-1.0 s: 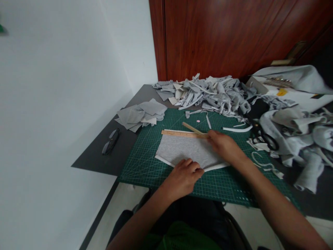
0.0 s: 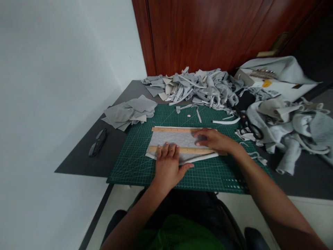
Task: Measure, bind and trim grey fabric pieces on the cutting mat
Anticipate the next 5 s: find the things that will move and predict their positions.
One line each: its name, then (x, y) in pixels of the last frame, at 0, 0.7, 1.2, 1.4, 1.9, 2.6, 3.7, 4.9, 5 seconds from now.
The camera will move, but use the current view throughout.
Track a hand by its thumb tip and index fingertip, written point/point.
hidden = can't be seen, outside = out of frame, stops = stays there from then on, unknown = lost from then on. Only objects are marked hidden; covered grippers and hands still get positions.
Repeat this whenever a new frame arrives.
wide wooden ruler: (182, 150) (185, 159) (185, 164) (188, 165) (187, 167) stops
left hand: (192, 164)/(181, 148) (193, 173)/(192, 162) (188, 164)/(194, 166) (187, 166)/(195, 163) (190, 172)/(195, 164) (192, 175)/(195, 167) (195, 174)/(196, 169) stops
right hand: (197, 145)/(193, 139) (196, 139)/(193, 140) (196, 140)/(194, 140) (195, 140)/(194, 141) (195, 138)/(195, 135) (201, 134)/(204, 134) stops

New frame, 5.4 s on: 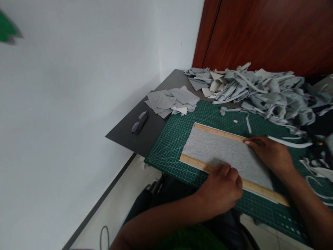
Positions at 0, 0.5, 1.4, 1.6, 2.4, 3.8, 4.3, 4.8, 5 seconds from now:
left hand: (234, 189)/(234, 180) (235, 189)/(233, 179) (236, 189)/(236, 183) (238, 189)/(242, 184) (237, 187)/(239, 184) (237, 188)/(235, 186) (236, 187)/(253, 182) (232, 184)/(229, 180) (232, 183)/(228, 180)

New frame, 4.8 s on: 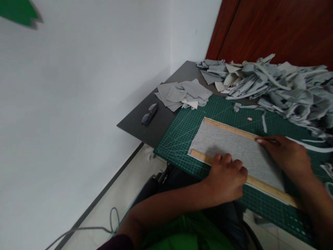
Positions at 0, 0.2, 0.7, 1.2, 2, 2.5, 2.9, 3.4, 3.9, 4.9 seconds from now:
left hand: (239, 180)/(237, 176) (241, 180)/(236, 176) (242, 179)/(236, 176) (240, 180)/(238, 178) (238, 181)/(235, 178) (237, 180)/(235, 177) (247, 184)/(235, 177) (246, 186)/(234, 178) (236, 180)/(234, 178) (245, 179)/(236, 177)

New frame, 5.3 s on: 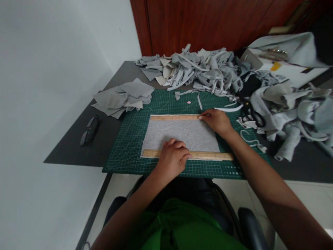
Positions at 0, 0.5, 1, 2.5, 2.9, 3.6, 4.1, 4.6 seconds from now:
left hand: (190, 156)/(189, 158) (189, 154)/(189, 157) (189, 155)/(190, 157) (193, 117)/(193, 120) (196, 117)/(196, 118) stops
right hand: (200, 117)/(202, 117) (200, 116)/(201, 116) (204, 113)/(202, 112) (189, 160)/(193, 151) (190, 158)/(196, 149) (209, 115)/(211, 118) (217, 103)/(220, 99) (214, 101)/(217, 100)

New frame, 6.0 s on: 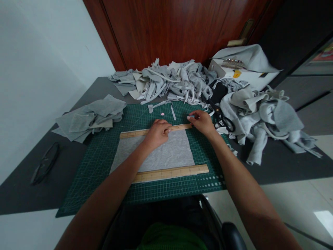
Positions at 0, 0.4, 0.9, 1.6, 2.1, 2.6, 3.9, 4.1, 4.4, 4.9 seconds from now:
narrow wooden ruler: (156, 131) (153, 132) (152, 132) (148, 131) stops
blue tailor's chalk: (192, 117) (188, 121) (187, 122) (185, 124) (187, 122) (187, 124) (185, 125) stops
right hand: (188, 118)/(189, 117) (184, 123)/(184, 121) (183, 124)/(183, 122) (181, 121)/(184, 121) (185, 122)/(185, 122) (185, 125)/(184, 123) (185, 127)/(181, 126) stops

